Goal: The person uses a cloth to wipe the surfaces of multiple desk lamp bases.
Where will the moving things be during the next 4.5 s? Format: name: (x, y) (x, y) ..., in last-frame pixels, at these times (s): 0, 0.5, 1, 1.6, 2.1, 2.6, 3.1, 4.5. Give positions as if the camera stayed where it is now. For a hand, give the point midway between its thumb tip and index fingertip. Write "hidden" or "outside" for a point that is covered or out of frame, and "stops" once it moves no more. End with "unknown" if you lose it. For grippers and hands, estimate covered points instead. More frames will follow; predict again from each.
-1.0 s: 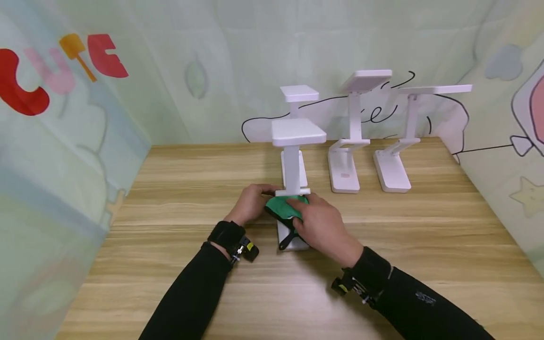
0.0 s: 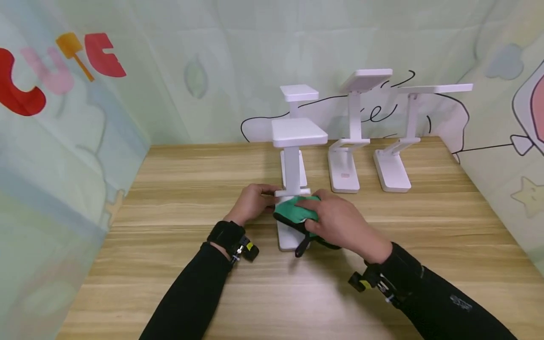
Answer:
green cloth with black trim: (298, 213) (294, 238) (305, 212) (318, 256) (294, 219) (323, 209) (313, 212) (315, 229)
right hand: (307, 216) (305, 239) (312, 205) (322, 246) (301, 217) (328, 204) (321, 215) (318, 222)

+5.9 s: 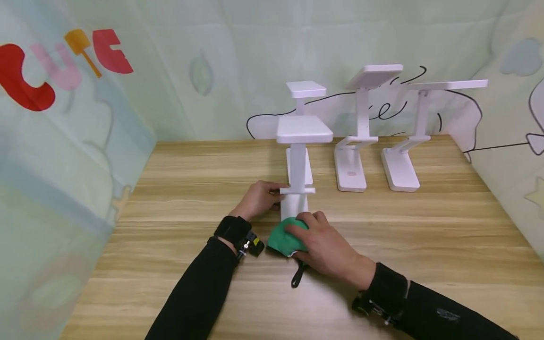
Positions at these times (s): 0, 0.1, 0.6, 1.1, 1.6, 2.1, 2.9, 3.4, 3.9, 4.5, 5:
green cloth with black trim: (288, 238) (290, 239) (318, 223) (294, 225) (322, 258) (312, 224) (270, 222) (261, 193) (270, 211) (261, 241) (283, 210)
left hand: (293, 192) (293, 192) (293, 193) (293, 193) (286, 194) (281, 211) (278, 216) (267, 197) (278, 195) (276, 230) (287, 215)
right hand: (295, 242) (298, 243) (324, 224) (303, 225) (327, 250) (323, 217) (311, 222) (301, 233) stops

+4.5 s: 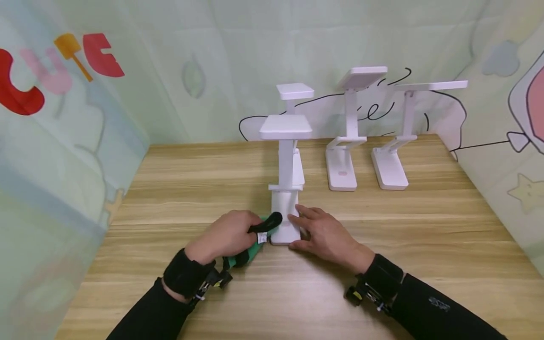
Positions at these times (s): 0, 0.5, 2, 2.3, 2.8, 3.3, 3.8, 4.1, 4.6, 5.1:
green cloth with black trim: (253, 241) (275, 210) (269, 209) (282, 201) (258, 217) (283, 217) (267, 230) (283, 203) (274, 237) (277, 229)
left hand: (268, 229) (279, 215) (274, 211) (284, 208) (266, 214) (283, 223) (274, 232) (284, 207) (280, 238) (286, 222)

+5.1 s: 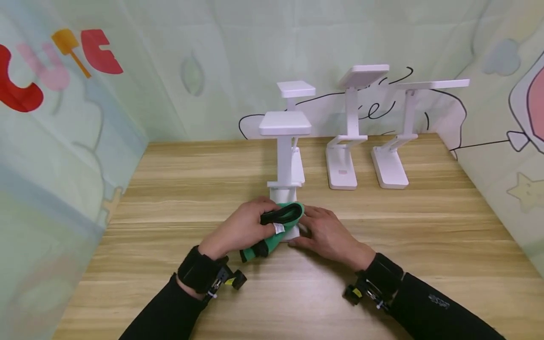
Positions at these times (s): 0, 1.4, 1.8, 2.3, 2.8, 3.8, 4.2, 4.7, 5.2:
green cloth with black trim: (277, 228) (328, 216) (356, 210) (348, 216) (343, 220) (341, 218) (341, 217) (343, 216) (350, 219)
white folding desk lamp: (284, 173) (285, 172) (284, 173) (285, 172) (284, 172) (241, 147) (239, 137) (238, 132) (238, 132)
left hand: (286, 221) (292, 213) (265, 206) (286, 220) (303, 230) (265, 199) (264, 188) (263, 183) (260, 189)
right hand: (294, 226) (335, 207) (370, 203) (364, 212) (359, 216) (357, 215) (357, 215) (360, 212) (365, 214)

